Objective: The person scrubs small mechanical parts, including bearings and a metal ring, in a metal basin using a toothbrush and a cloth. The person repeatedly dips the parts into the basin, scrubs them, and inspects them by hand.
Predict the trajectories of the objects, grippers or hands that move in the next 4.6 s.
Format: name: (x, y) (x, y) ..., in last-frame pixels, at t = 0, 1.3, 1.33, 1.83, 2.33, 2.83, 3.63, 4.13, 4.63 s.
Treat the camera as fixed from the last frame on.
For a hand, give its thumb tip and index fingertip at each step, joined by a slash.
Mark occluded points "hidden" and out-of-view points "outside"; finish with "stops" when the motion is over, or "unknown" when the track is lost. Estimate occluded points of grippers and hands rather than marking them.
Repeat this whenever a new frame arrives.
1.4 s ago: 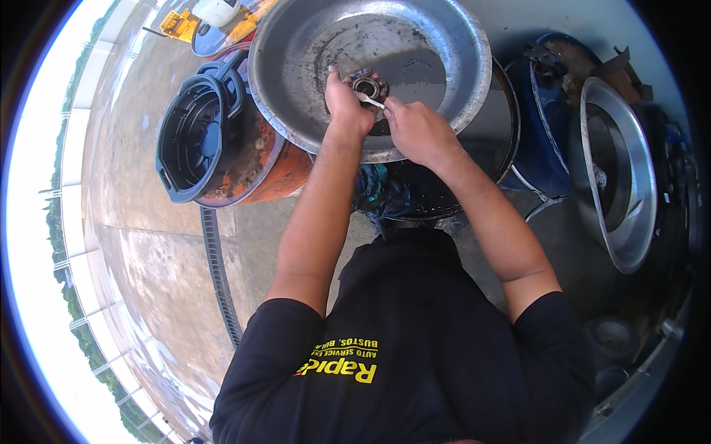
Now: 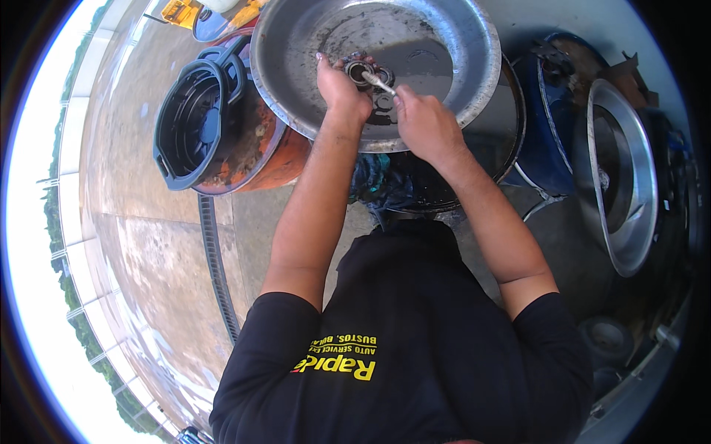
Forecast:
white toothbrush: (381, 84) (470, 101) (471, 102) (475, 104) (498, 120) (504, 135) (505, 130) (505, 127) (502, 124)
round metal bearing: (360, 73) (373, 62) stops
round metal bearing: hidden hidden hidden hidden (371, 21) (362, 25) (350, 30) (345, 37) (342, 22)
left hand: (315, 55)/(351, 53) (409, 110)/(414, 92) (409, 111)/(414, 94) (408, 85)/(406, 83) (372, 28)/(366, 27) (372, 54)/(367, 29) (347, 44)/(342, 23) (345, 60)/(334, 35) (342, 41)/(335, 18)
right hand: (397, 95)/(400, 95) (479, 118)/(480, 117) (480, 119)/(481, 118) (480, 119)/(481, 120) (503, 138)/(498, 143) (509, 152)/(503, 156) (508, 148)/(502, 153) (508, 146)/(501, 149) (506, 143)/(499, 146)

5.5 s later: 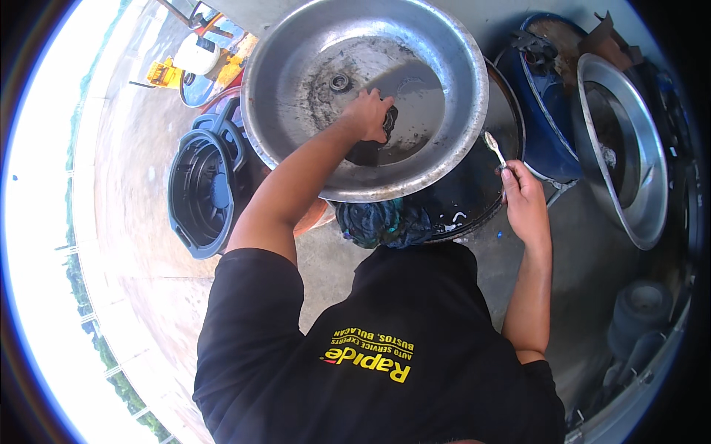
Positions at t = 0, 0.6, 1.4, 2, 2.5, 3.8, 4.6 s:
white toothbrush: (497, 151) (499, 154) (510, 158) (515, 168) (506, 163) (501, 166) (508, 173)
round metal bearing: (388, 117) (319, 100) (319, 49) (337, 63) (317, 44) (334, 69) (334, 69)
round metal bearing: (340, 82) (340, 82) (340, 82) (340, 82) (340, 82) (363, 97) (415, 126)
left hand: (381, 136)/(389, 101) (321, 109)/(311, 81) (328, 66)/(308, 35) (344, 76)/(324, 52) (323, 59)/(297, 35) (357, 106)/(350, 93) (404, 109)/(397, 117)
right hand: (505, 169)/(500, 173) (508, 172)/(503, 176) (517, 176)/(512, 180) (520, 186)/(517, 188) (512, 180)/(507, 184) (509, 183)/(505, 185) (514, 192)/(510, 192)

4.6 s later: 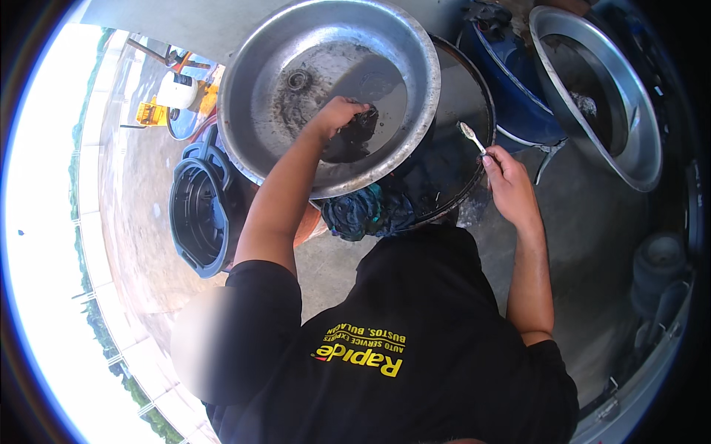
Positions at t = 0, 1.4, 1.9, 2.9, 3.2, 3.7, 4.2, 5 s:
white toothbrush: (475, 140) (399, 101) (366, 98) (357, 109) (356, 101) (357, 97) (356, 105) (360, 89)
round metal bearing: (364, 114) (348, 114) (328, 117) (320, 129) (313, 127) (310, 130) (305, 136) (306, 128)
left hand: (369, 104)/(365, 113) (359, 98)/(363, 109) (326, 73)/(356, 100) (319, 81)/(343, 94) (313, 79)/(338, 92) (315, 77)/(339, 92) (315, 76)/(341, 93) (309, 76)/(333, 95)
right hand: (485, 157)/(483, 159) (419, 113)/(419, 114) (388, 107)/(385, 103) (375, 102)/(375, 98) (369, 103)/(372, 100) (372, 98)/(373, 95) stops

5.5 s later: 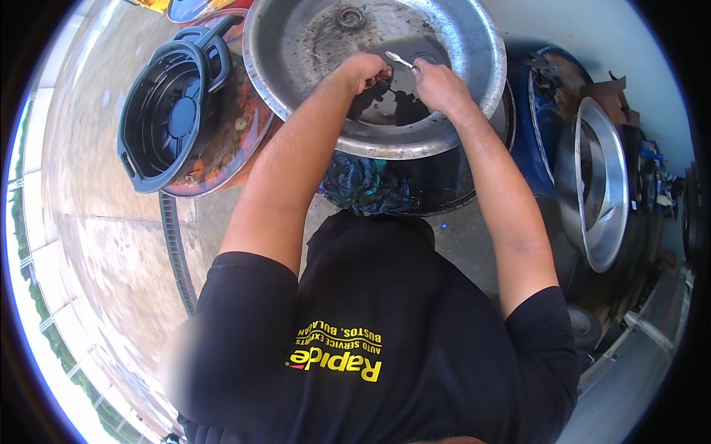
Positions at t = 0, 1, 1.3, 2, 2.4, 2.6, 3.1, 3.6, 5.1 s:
white toothbrush: (402, 61) (421, 44) (409, 44) (417, 51) (406, 45) (407, 62) (416, 49) (408, 44) (417, 49)
round metal bearing: (381, 75) (396, 50) (392, 50) (382, 43) (381, 43) (387, 51) (389, 46) (389, 47) (381, 48)
left hand: (388, 67)/(391, 70) (384, 42)/(391, 47) (378, 30)/(393, 44) (373, 31)/(380, 41) (370, 30)/(378, 40) (376, 36)/(384, 45) (378, 33)/(386, 42) (370, 21)/(390, 38) (369, 31)/(382, 35)
right hand: (417, 71)/(417, 72) (423, 56)/(422, 58) (421, 57)/(422, 62) (424, 59)/(424, 62) (418, 66)/(419, 66) (419, 73)/(420, 74) (424, 62)/(424, 65) (419, 63)/(421, 66) (417, 59)/(417, 60)

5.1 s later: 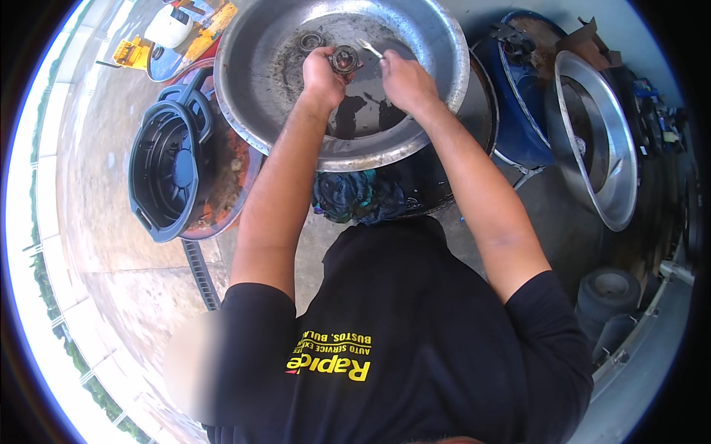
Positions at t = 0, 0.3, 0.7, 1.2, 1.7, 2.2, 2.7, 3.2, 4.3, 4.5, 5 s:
white toothbrush: (374, 51) (359, 57) (379, 49) (362, 57) (359, 69) (377, 71) (386, 76) (369, 68) (364, 64) (355, 73) (358, 63)
round metal bearing: (343, 60) (334, 52) (334, 55) (352, 65) (350, 70) (349, 88) (352, 86) (357, 84) (348, 70) (343, 78) (344, 59)
left hand: (328, 47)/(341, 47) (317, 44)/(335, 41) (319, 45)/(337, 45) (325, 34)/(355, 52) (328, 36)/(353, 50) (338, 50)/(358, 74) (347, 57)/(359, 75) (345, 77)/(353, 79) (333, 46)/(344, 61) (327, 40)/(345, 60) (319, 35)/(343, 47)
right hand: (376, 61)/(379, 62) (378, 67)/(382, 70) (389, 61)/(391, 64) (379, 70)/(381, 70) (381, 76)/(382, 72) (389, 83)/(384, 79) (395, 86)/(394, 84) (375, 79)/(377, 78) (378, 81)/(379, 78) (375, 82)/(376, 80) (374, 75)/(378, 75)

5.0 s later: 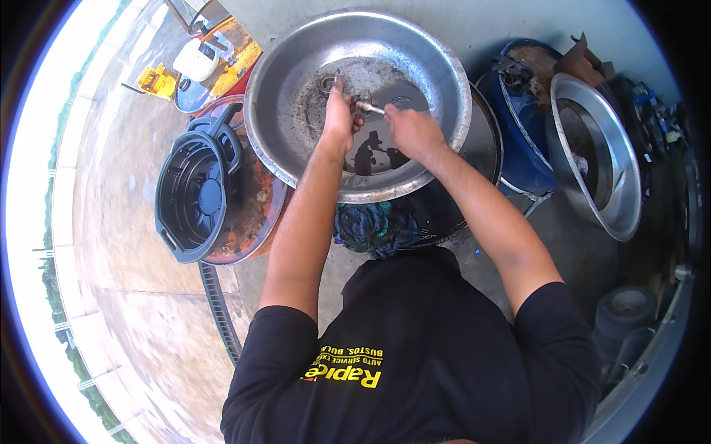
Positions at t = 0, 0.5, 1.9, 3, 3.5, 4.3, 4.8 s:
round metal bearing: (360, 104) (360, 104) (357, 125) (356, 109) (347, 106) (366, 117) (355, 111)
left hand: (338, 82)/(359, 93) (340, 83)/(364, 94) (343, 112)/(352, 120) (339, 103)/(347, 105) (330, 101)/(338, 104) (357, 101)/(351, 104) (366, 110)/(353, 107)
right hand: (387, 119)/(391, 119) (390, 116)/(393, 114) (382, 125)/(385, 125) (380, 117)/(386, 119) (385, 133)/(390, 132) (387, 132)/(387, 130) (387, 132)/(392, 134)

